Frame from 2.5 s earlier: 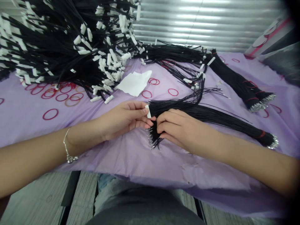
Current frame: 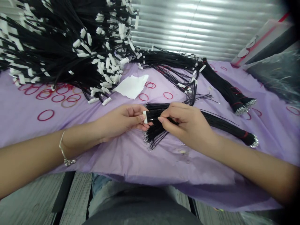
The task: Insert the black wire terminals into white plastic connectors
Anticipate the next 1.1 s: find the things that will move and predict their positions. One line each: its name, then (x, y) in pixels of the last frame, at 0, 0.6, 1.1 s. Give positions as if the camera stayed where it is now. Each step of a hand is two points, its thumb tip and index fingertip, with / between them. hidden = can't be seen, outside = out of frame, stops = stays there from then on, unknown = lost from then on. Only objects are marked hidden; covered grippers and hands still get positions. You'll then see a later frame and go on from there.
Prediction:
white plastic connector with black wires: (145, 117) (145, 117) (177, 78)
left hand: (150, 117)/(154, 119) (151, 118)/(153, 120) (183, 74)/(177, 91)
right hand: (161, 120)/(161, 123) (155, 121)/(156, 127) unknown

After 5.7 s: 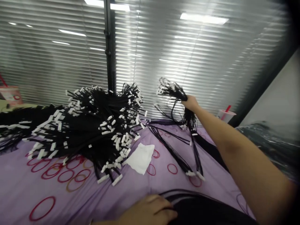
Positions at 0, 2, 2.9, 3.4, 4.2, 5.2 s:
white plastic connector with black wires: hidden hidden hidden hidden outside (157, 222)
loose bunch of black wires with white connectors: (187, 105) (178, 149) stops
thin black wire harness: hidden (236, 44) hidden hidden (281, 186) (281, 186)
rubber-banded black wire bundle: hidden (198, 171) (198, 160) (210, 130) (212, 136) (212, 136)
left hand: outside/(179, 216) outside outside/(184, 221) outside (164, 191)/(182, 200) (159, 202)/(169, 186)
right hand: (180, 102)/(182, 99) (240, 36)/(232, 35) (205, 168)/(204, 164) (184, 123)/(181, 118) outside/(202, 198) outside

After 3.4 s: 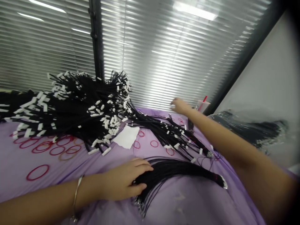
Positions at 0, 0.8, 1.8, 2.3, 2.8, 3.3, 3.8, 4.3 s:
white plastic connector with black wires: hidden (130, 201) (135, 171) (137, 161) (140, 167) (142, 171) stops
rubber-banded black wire bundle: (187, 114) (190, 121) stops
left hand: (144, 186)/(156, 171) (140, 148)/(154, 154) (138, 159)/(147, 150) (142, 165)/(142, 161) (145, 168)/(144, 163) (146, 169)/(145, 165) stops
right hand: (165, 107)/(164, 104) (180, 171)/(165, 148) (146, 179)/(143, 176) (148, 179)/(143, 182) (149, 174)/(148, 178) (153, 166)/(155, 172) (152, 168)/(155, 174) (152, 170)/(155, 176)

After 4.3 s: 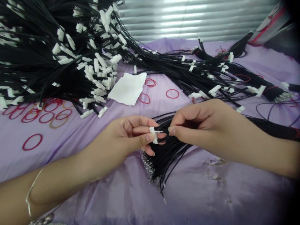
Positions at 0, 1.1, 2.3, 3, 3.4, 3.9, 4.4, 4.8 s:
white plastic connector with black wires: (154, 135) (154, 136) (155, 134) (148, 120) (141, 116) (143, 120) (148, 126) (148, 127)
left hand: (163, 137)/(160, 128) (162, 137)/(162, 130) (160, 133)/(162, 129) (151, 113)/(157, 120) (150, 117)/(151, 113) (153, 121)/(156, 118) (154, 127)/(160, 123) (157, 130)/(162, 125)
right hand: (171, 134)/(177, 143) (170, 136)/(177, 146) (164, 130)/(165, 138) (166, 124)/(160, 119) (160, 143)/(158, 141) (163, 141)/(157, 146) (172, 127)/(175, 135) (170, 128)/(172, 135)

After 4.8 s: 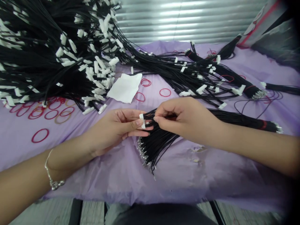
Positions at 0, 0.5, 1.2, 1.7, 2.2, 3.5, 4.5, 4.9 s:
white plastic connector with black wires: (142, 121) (143, 122) (143, 122) (138, 114) (140, 119) (143, 126) stops
left hand: (148, 122)/(153, 118) (148, 123)/(153, 119) (150, 123)/(154, 120) (142, 116)/(144, 114) (145, 121)/(148, 116) (150, 128)/(152, 122) (149, 128)/(153, 123) (150, 129)/(153, 124)
right hand: (159, 121)/(161, 127) (156, 120)/(158, 127) (153, 123)/(154, 126) (155, 137)/(155, 138) (155, 134)/(150, 136) (164, 129)/(167, 136) (162, 129)/(163, 135) (160, 127)/(160, 133)

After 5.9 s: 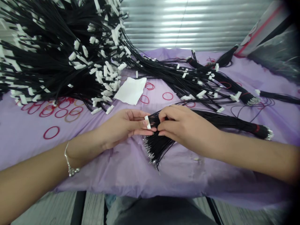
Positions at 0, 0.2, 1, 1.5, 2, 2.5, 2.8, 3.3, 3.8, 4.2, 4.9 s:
white plastic connector with black wires: (148, 122) (147, 121) (147, 123) (147, 122) (147, 123) (148, 125) (147, 124) (147, 122) (147, 123) (147, 123) (148, 106)
left hand: (152, 124)/(156, 119) (151, 123)/(155, 119) (152, 124)/(155, 120) (152, 124)/(155, 120) (153, 124)/(155, 120) (153, 127)/(155, 122) (152, 126)/(155, 123) (151, 124)/(155, 119) (154, 126)/(155, 122) (153, 126)/(155, 121) (149, 108)/(153, 98)
right hand: (160, 131)/(160, 131) (161, 130)/(157, 130) (162, 124)/(162, 128) (163, 123)/(163, 127) (160, 123)/(160, 126) (158, 124)/(159, 128) (161, 130)/(158, 125) (160, 131)/(156, 132) (163, 126)/(165, 130) (159, 127)/(159, 130) (155, 131)/(149, 117)

